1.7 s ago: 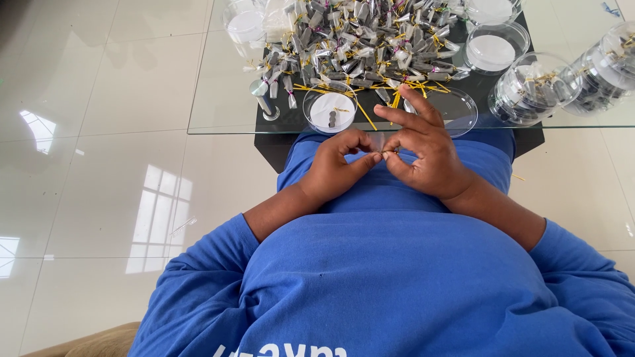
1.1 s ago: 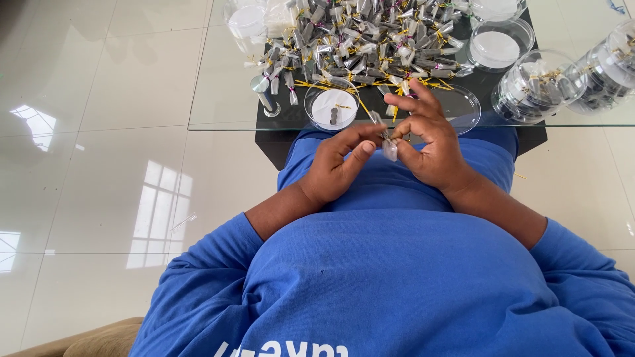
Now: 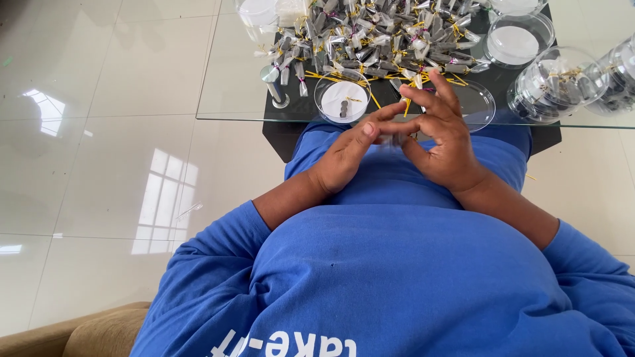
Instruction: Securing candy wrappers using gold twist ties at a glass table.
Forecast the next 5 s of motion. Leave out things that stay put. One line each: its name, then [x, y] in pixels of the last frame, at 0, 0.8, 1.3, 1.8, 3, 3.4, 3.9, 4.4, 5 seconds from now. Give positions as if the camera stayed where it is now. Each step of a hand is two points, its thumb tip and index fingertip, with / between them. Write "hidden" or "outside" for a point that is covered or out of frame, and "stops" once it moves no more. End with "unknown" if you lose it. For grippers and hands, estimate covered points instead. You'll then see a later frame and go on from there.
dark candy in clear wrapper with gold tie: [393, 140] [393, 142] [389, 132] [382, 131] [360, 107] [369, 111] [333, 61] [340, 84] [339, 92]
left hand: [377, 121]/[415, 122] [383, 132]/[415, 136] [383, 125]/[403, 124] [386, 136]/[382, 145] [369, 118]/[370, 133] [372, 122]/[371, 134] [338, 76]/[339, 74] [338, 91]/[335, 70] [317, 76]/[318, 69]
right hand: [397, 132]/[396, 132] [405, 128]/[408, 128] [399, 133]/[401, 135] [396, 132]/[396, 134] [400, 127]/[402, 129] [400, 127]/[396, 106] [414, 115]/[413, 121] [403, 124]/[402, 125] [400, 128]/[399, 127]

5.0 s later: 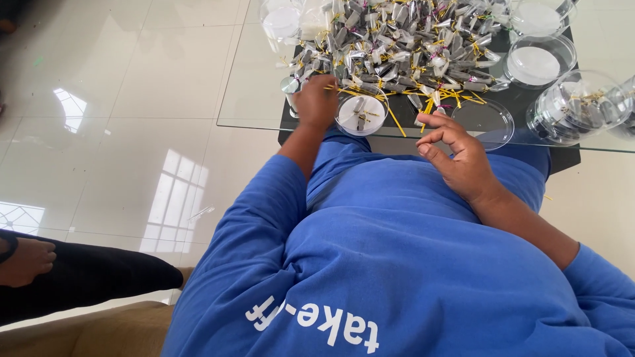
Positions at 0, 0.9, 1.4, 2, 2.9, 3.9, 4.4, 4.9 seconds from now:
left hand: [335, 89]/[337, 82] [319, 99]/[312, 87] [315, 112]/[312, 101] [306, 92]/[300, 86] [293, 98]/[293, 98] [283, 104]/[279, 101] [315, 80]/[310, 61] [334, 67]/[330, 66]
right hand: [418, 145]/[417, 144] [414, 150]/[413, 148] [405, 152]/[405, 150] [407, 153]/[406, 151] [404, 156]/[402, 155] [407, 156]/[406, 153] [406, 161]/[402, 160] [419, 153]/[416, 152]

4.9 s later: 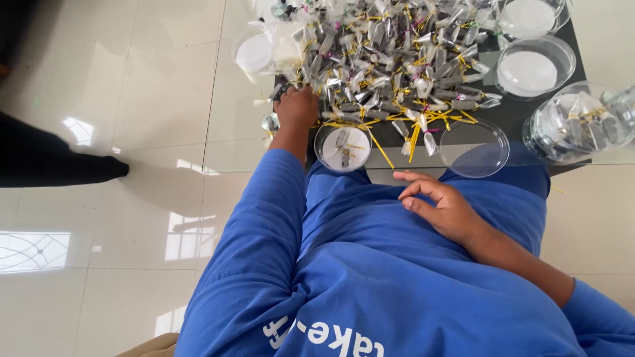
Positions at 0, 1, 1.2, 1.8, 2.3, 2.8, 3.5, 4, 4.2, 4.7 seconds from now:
dark candy in clear wrapper with gold tie: hidden [383, 140] [381, 159] [372, 192] [373, 190] [368, 197] [369, 195] [367, 181] [369, 181] [365, 189]
left hand: [314, 93]/[309, 90] [363, 162]/[366, 162] [365, 180]/[362, 178] [366, 205]/[377, 179] [378, 201]/[377, 189] [371, 190]/[375, 189] [370, 192]/[380, 187] [371, 185]/[368, 181] [376, 189]/[370, 184] [370, 185]/[368, 187]
right hand: [403, 202]/[400, 199] [393, 141]/[379, 104] [392, 172]/[375, 135] [372, 209]/[377, 198] [375, 201]/[385, 200] [377, 204]/[375, 193] [382, 196]/[384, 196] [381, 210]/[378, 193] [381, 197]/[376, 188] [384, 193]/[385, 198]

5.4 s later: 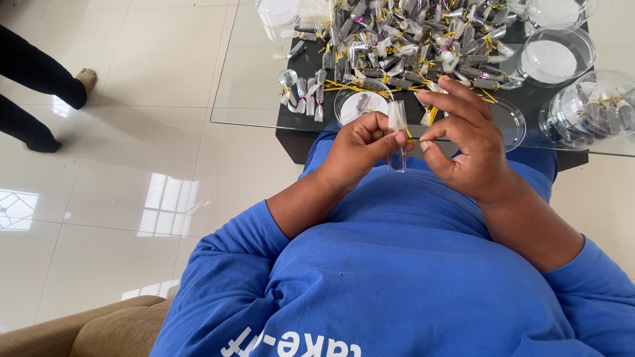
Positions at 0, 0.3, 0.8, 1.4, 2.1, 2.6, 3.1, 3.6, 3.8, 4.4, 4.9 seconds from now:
dark candy in clear wrapper with gold tie: [397, 137] [401, 134] [400, 137] [410, 133] [411, 140] [421, 126] [418, 138] [409, 145] [402, 152] [395, 154] [388, 153]
left hand: [407, 136]/[401, 136] [405, 138]/[399, 134] [408, 141]/[403, 133] [407, 150]/[405, 135] [401, 138]/[397, 92] [409, 138]/[428, 153] [398, 136]/[429, 152] [405, 137]/[410, 134] [415, 155]/[405, 154] [398, 150]/[400, 147] [400, 152]/[401, 155]
right hand: [425, 138]/[425, 142] [407, 150]/[409, 135] [406, 144]/[411, 139] [417, 139]/[419, 140] [419, 135]/[423, 138] [428, 135]/[430, 139] [429, 134]/[431, 136] [413, 143]/[417, 145] [411, 146]/[414, 149] [404, 146]/[405, 150] [420, 145]/[403, 138]

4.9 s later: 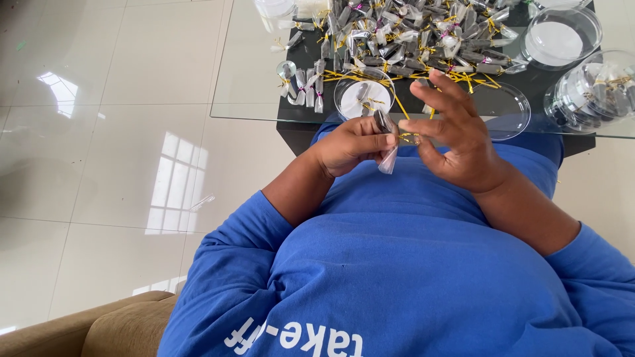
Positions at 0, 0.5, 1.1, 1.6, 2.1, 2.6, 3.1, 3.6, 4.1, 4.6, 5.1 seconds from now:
dark candy in clear wrapper with gold tie: [387, 141] [392, 145] [407, 142] [405, 122] [402, 124] [414, 111] [363, 68] [375, 88] [371, 94] [366, 99] [366, 99]
left hand: [399, 141]/[401, 143] [401, 146]/[398, 151] [402, 133]/[402, 132] [403, 134]/[397, 84] [407, 131]/[404, 121] [420, 109]/[420, 108] [369, 78]/[360, 49] [380, 97]/[374, 77] [385, 113]/[379, 106] [323, 62]/[321, 53] [296, 46]/[295, 38]
right hand: [419, 132]/[401, 125] [406, 141]/[402, 140] [410, 130]/[413, 133] [411, 129]/[415, 126] [414, 127]/[417, 127] [428, 106]/[432, 114] [457, 94]/[449, 89] [448, 104]/[443, 100] [445, 104]/[439, 104] [446, 108]/[440, 106] [443, 110]/[438, 106]

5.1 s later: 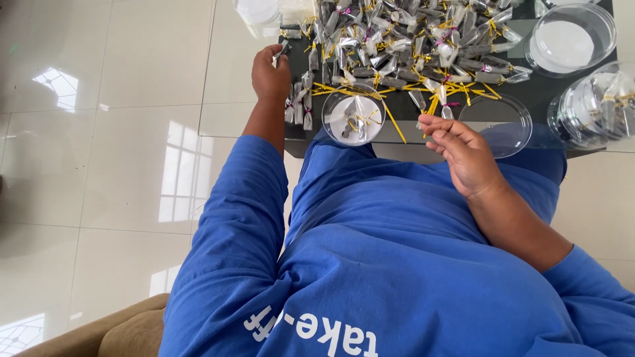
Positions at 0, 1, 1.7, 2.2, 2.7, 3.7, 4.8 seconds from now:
dark candy in clear wrapper with gold tie: [281, 53] [328, 32] [428, 147] [414, 176] [405, 177] [388, 195] [400, 186]
left hand: [282, 56]/[280, 48] [322, 50]/[318, 29] [412, 137]/[416, 107] [404, 156]/[406, 132] [400, 166]/[403, 136] [391, 160]/[406, 148] [403, 176]/[399, 167]
right hand: [435, 134]/[429, 130] [423, 128]/[414, 126] [424, 159]/[420, 151] [410, 174]/[413, 172] [405, 174]/[408, 173] [402, 178]/[406, 177] [402, 173]/[408, 169]

